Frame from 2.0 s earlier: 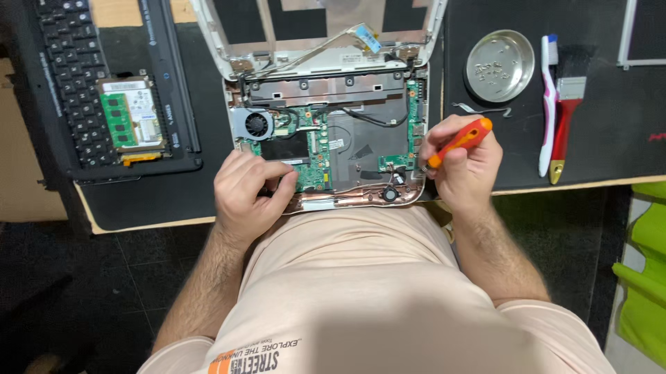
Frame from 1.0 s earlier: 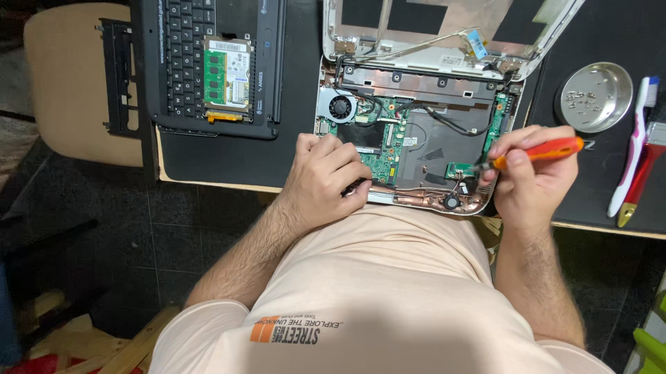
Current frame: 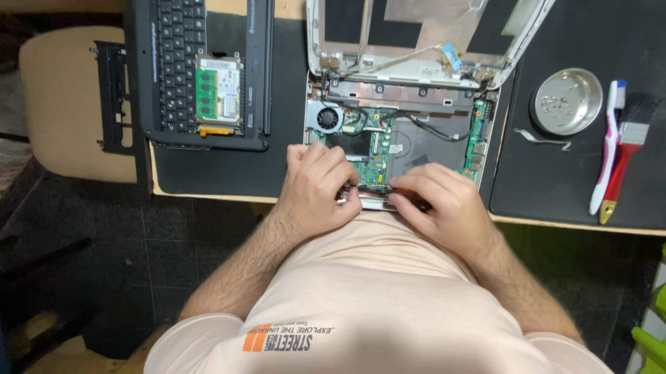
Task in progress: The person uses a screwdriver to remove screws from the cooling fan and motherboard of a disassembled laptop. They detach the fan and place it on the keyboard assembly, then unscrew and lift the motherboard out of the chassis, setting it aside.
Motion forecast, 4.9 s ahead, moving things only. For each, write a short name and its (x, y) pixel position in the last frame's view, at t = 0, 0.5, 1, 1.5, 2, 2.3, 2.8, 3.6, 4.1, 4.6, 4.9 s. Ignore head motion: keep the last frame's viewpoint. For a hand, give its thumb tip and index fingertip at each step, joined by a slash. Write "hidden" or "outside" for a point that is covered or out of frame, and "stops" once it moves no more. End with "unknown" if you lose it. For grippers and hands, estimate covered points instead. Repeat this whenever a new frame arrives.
orange and red screwdriver: (408, 195) hidden hidden hidden hidden hidden (507, 193) hidden hidden hidden (510, 193)
thin black and white connector cable: (375, 187) (373, 190) (373, 188) (372, 189) (372, 190) (377, 194) (412, 193) hidden hidden hidden hidden
left hand: (356, 190)/(350, 185) (355, 189)/(351, 186) (355, 188)/(351, 186) (356, 189)/(352, 185) (355, 190)/(351, 186) (367, 188)/(360, 184) (389, 196)/(377, 186) (449, 182)/(450, 177) (451, 182)/(448, 178) (452, 181)/(450, 177) (465, 181)/(459, 177)
right hand: (393, 189)/(389, 185) (387, 184)/(391, 188) (388, 184)/(388, 185) (388, 185)/(388, 186) (386, 187)/(384, 184) (390, 186)/(389, 180) (482, 180)/(481, 175) (485, 183)/(487, 186) (482, 184)/(485, 185) (479, 182)/(482, 183) (484, 183)/(484, 179)

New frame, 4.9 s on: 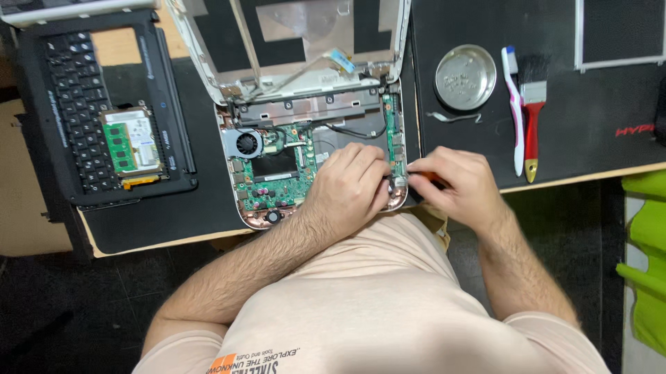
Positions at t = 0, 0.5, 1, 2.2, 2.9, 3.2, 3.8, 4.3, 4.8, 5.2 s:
orange and red screwdriver: (433, 179) (422, 193) (449, 173) (458, 148) (450, 151) (440, 146) (429, 152) (417, 157) (314, 180) (287, 142)
thin black and white connector cable: hidden (379, 188) (380, 186) (212, 220) (164, 149) stops
left hand: (388, 177)/(383, 174) (382, 197)/(378, 180) (318, 216)/(319, 187) (204, 226)/(200, 225) (164, 192)/(165, 210) (167, 188)/(161, 208) (202, 215)/(200, 227) (226, 196)/(242, 182) (242, 199)/(261, 191) (269, 190)/(272, 176)
right hand: (408, 174)/(407, 171) (394, 184)/(393, 186) (420, 164)/(418, 170) (430, 131)/(430, 128) (431, 135)/(427, 135) (420, 130)/(418, 129) (409, 146)/(418, 141) (396, 153)/(403, 147) (299, 187)/(301, 185) (275, 160)/(275, 141)

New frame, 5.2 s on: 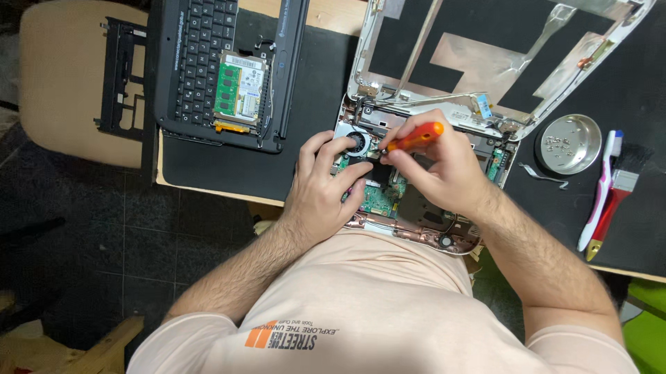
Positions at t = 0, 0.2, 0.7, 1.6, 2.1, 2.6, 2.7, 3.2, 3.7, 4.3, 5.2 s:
orange and red screwdriver: (411, 140) (394, 136) (380, 137) (391, 138) (411, 156) (410, 154) (418, 151) (420, 148) (411, 159) (404, 173) (407, 168)
right hand: (391, 152)/(400, 135) (382, 148)/(390, 137) (369, 147)/(380, 140) (378, 147)/(387, 137) (389, 157)/(402, 149) (388, 160)/(402, 149) (389, 155)/(404, 147) (393, 150)/(409, 141) (384, 158)/(399, 154) (379, 170)/(394, 170) (379, 168)/(394, 164)

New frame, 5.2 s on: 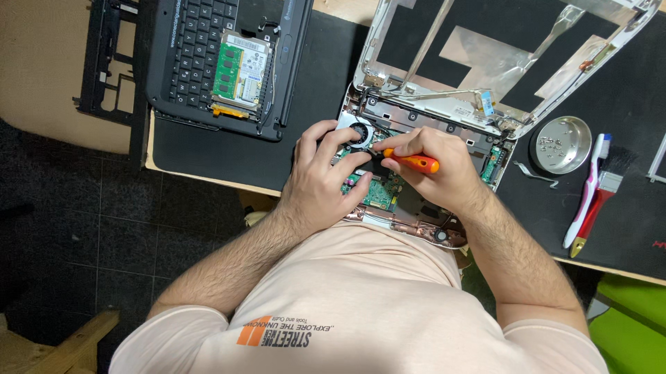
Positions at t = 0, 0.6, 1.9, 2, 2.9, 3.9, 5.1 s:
orange and red screwdriver: (410, 160) (412, 156) (433, 129) (432, 129) (459, 125) (458, 127) (437, 182)
left hand: (368, 170)/(365, 158) (368, 170)/(364, 160) (369, 171)/(371, 155) (369, 172)/(372, 157) (396, 165)/(397, 155) (364, 157)/(365, 156) (399, 143)/(399, 145)
right hand: (382, 160)/(397, 155) (384, 162)/(401, 152) (411, 134)/(425, 124) (412, 135)/(426, 126) (438, 127)/(447, 121) (438, 129)/(442, 123) (421, 172)/(432, 175)

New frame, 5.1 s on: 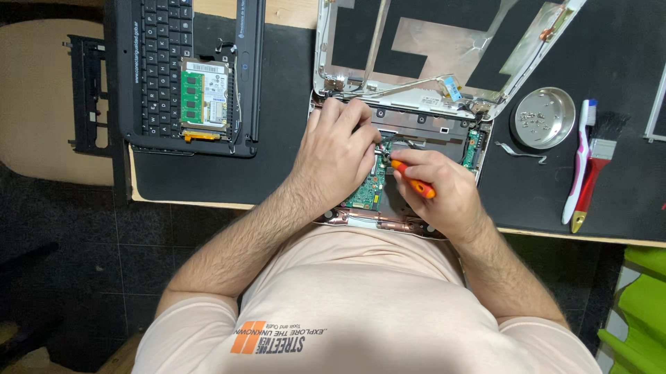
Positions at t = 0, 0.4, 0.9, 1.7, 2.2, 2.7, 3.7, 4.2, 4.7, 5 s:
orange and red screwdriver: (410, 178) (404, 187) (405, 206) (421, 189) (397, 139) (411, 137) (399, 139) (393, 139) (389, 146) (388, 146)
thick black sleeved cable: (398, 142) (398, 142) (398, 142) (398, 142) hidden hidden (361, 135) (357, 135) stops
left hand: (370, 143)/(371, 144) (375, 149)/(375, 148) (379, 142)/(380, 138) (332, 147)/(336, 143) (353, 145)/(352, 144) (356, 141)/(348, 142) (342, 139)/(337, 141) (349, 146)/(347, 141) (342, 141)/(339, 141) (343, 140)/(347, 140)
right hand: (395, 169)/(403, 171) (390, 179)/(395, 178) (396, 193)/(389, 190) (397, 184)/(409, 181) (376, 144)/(381, 136) (385, 139)/(393, 139) (384, 142)/(378, 138) (375, 142)/(373, 139) (377, 146)/(373, 141) (371, 144)/(372, 142)

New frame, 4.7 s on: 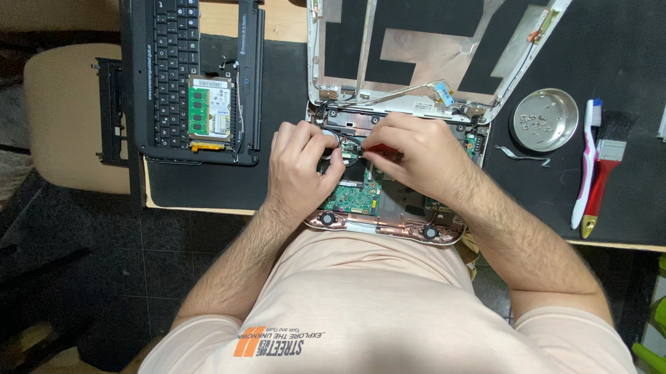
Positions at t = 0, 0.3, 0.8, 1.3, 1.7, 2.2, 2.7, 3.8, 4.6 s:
left hand: (337, 148)/(334, 148) (337, 147)/(341, 147) (340, 145)/(342, 145) (338, 144)/(338, 147) (338, 151)/(347, 139) (333, 148)/(338, 140) stops

